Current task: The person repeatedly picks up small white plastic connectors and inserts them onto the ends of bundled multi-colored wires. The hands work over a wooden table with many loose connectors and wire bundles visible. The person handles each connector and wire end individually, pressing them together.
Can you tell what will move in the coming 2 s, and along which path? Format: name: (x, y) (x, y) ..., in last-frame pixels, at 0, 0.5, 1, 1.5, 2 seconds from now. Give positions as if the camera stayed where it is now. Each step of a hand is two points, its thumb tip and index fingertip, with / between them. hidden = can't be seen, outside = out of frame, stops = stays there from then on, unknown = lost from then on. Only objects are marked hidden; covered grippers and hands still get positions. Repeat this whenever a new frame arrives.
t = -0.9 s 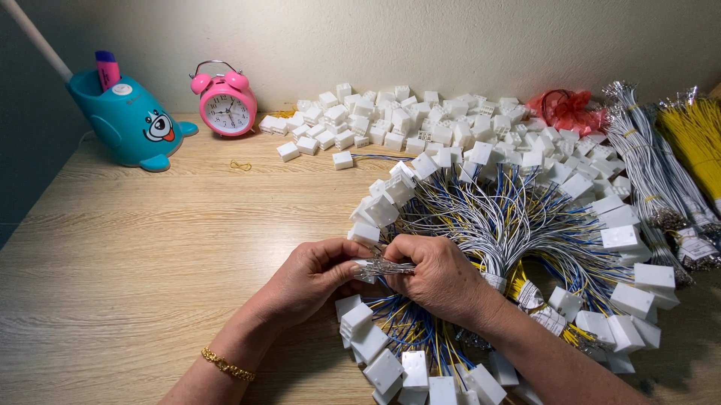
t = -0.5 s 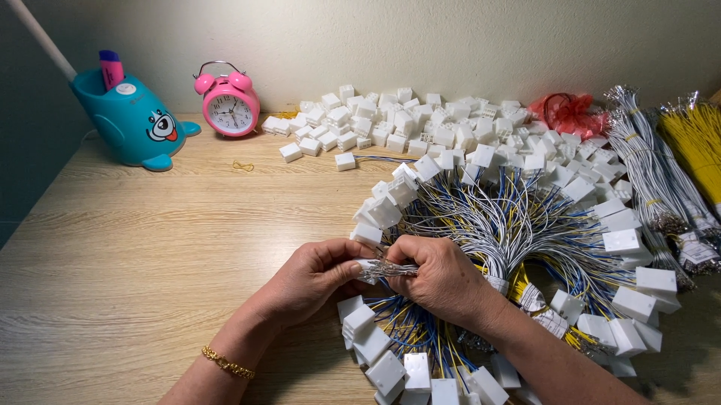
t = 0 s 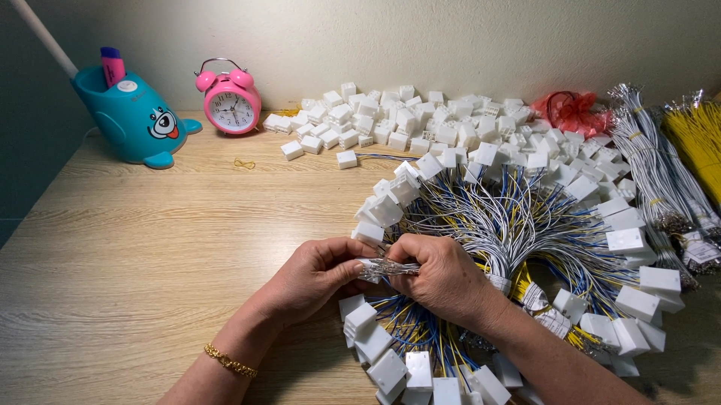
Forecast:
small white plastic connector: (368, 271) (367, 269) (365, 261) (360, 253) hidden
bunch of grey wires with metal terminals: (397, 268) (396, 265) (406, 238) (400, 242) (382, 242)
left hand: (372, 267)/(381, 258) (371, 265)/(380, 256) (363, 257)/(369, 247) (356, 244)/(359, 240) (361, 249)/(359, 246)
right hand: (390, 276)/(390, 271) (392, 272)/(388, 266) (388, 248)/(406, 266) (388, 253)/(374, 252) (372, 256)/(391, 276)

